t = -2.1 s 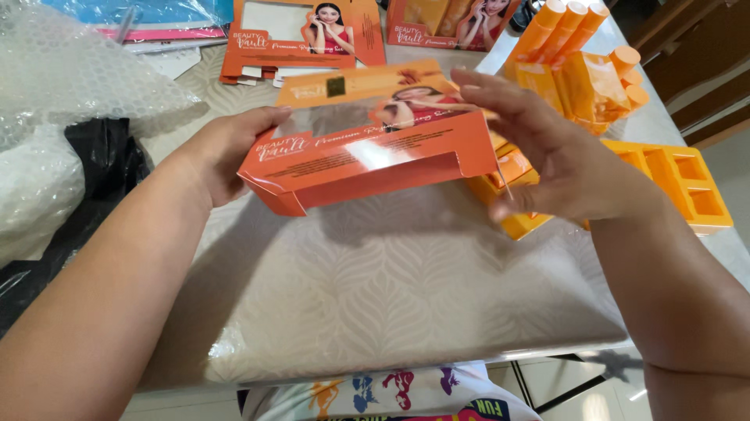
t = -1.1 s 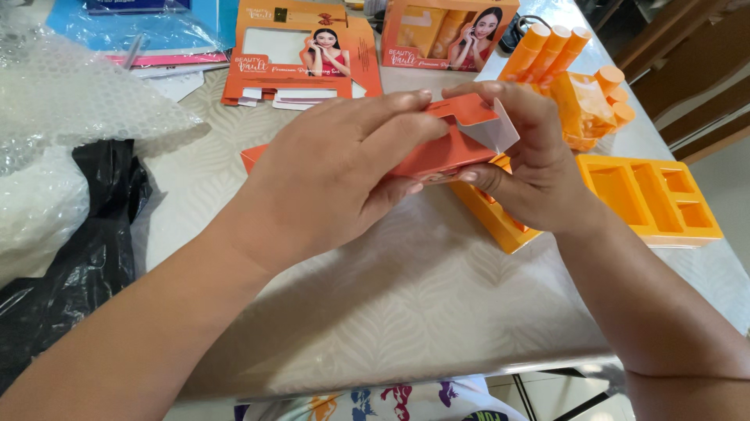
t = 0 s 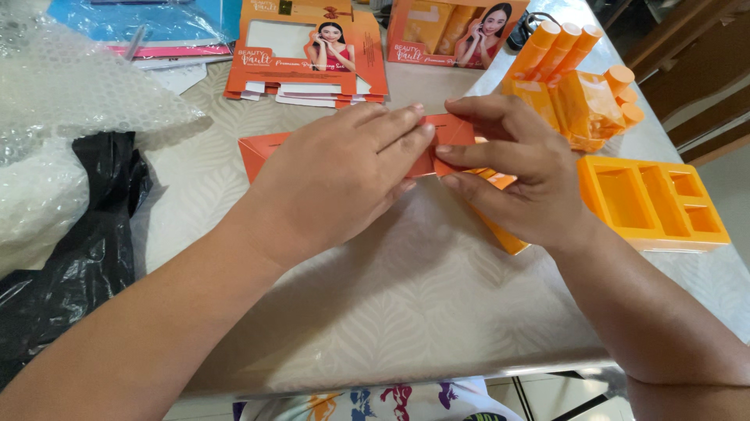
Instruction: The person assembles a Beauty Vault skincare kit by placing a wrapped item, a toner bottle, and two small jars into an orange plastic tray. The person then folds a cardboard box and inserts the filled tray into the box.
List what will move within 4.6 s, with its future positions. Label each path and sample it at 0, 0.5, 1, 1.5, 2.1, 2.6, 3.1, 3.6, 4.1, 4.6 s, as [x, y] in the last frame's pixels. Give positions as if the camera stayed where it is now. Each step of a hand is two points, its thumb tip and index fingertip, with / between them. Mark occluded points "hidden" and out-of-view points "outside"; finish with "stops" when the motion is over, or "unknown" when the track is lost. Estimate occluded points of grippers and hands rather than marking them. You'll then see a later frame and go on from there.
orange Beauty Vault cardboard box: [357, 152] [360, 144] [360, 152] [356, 157] [345, 165] [354, 167] [354, 166] [353, 168] stops
orange plastic tray filled with skincare products: [502, 201] [502, 201] [502, 201] [502, 201] [502, 201] [502, 201] [552, 159] [543, 184] [523, 205] [524, 211]
left hand: [405, 188]/[423, 127] [403, 165]/[443, 109] [318, 196]/[337, 179] [349, 167]/[358, 134] [374, 139]/[416, 111] [407, 129]/[408, 126] [391, 128]/[398, 126] [388, 121]/[398, 125] [400, 126]/[407, 129] [425, 183]/[428, 183]
right hand: [452, 181]/[446, 155] [440, 192]/[472, 118] [457, 196]/[474, 126] [463, 157]/[470, 118] [428, 193]/[434, 136] [524, 132]/[532, 115] [504, 150]/[519, 150] [502, 169]/[508, 171] [500, 176]/[500, 184] [493, 188]/[501, 199]

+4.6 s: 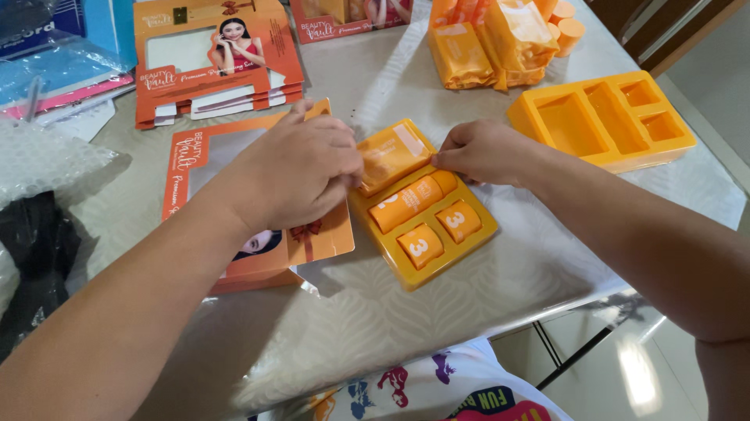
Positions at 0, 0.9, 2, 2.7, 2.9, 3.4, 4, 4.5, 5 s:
orange Beauty Vault cardboard box: [246, 199] [227, 206] [218, 214] [228, 204] [226, 202] [240, 188] [270, 179] [264, 129] [267, 98]
orange plastic tray filled with skincare products: [418, 203] [444, 186] [375, 182] [330, 177] [321, 181] [328, 184] [291, 169] [254, 120] [246, 116]
left hand: [342, 183]/[345, 182] [400, 180]/[479, 138] [278, 154]/[245, 75] [293, 158]/[259, 68] [295, 155]/[263, 71] [185, 143]/[155, 136] [222, 179]/[202, 151] [223, 171]/[192, 141] [183, 129]/[237, 103]
right hand: [432, 160]/[446, 169] [460, 138]/[440, 134] [400, 144]/[382, 145] [352, 144]/[356, 136] [346, 146]/[358, 139] [347, 148]/[337, 147] [337, 147]/[342, 137] [314, 71]/[306, 25] [303, 54]/[259, 11]

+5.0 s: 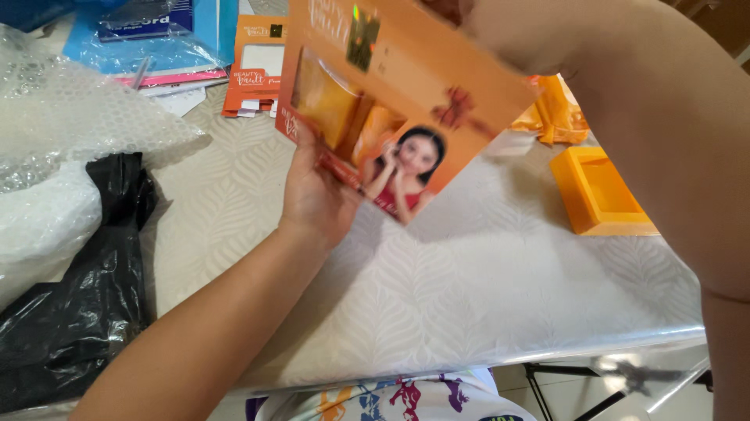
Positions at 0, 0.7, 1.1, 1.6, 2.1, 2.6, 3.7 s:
orange Beauty Vault cardboard box: [387, 111] [371, 107] [395, 122] [389, 154] [387, 164] [378, 161] [367, 158]
orange plastic tray filled with skincare products: [357, 123] [347, 125] [371, 143] [373, 172] [375, 190] [383, 153] [370, 147]
left hand: [299, 123]/[340, 112] [293, 126]/[338, 108] [316, 138]/[334, 136] [343, 156]/[310, 121] [402, 219]/[337, 161] [307, 112]/[367, 120] [304, 195]/[274, 90]
right hand: [425, 83]/[396, 44] [439, 189]/[476, 81] [437, 173]/[471, 88] [434, 197]/[461, 128] [441, 230]/[444, 149] [415, 299]/[398, 218] [447, 153]/[472, 98]

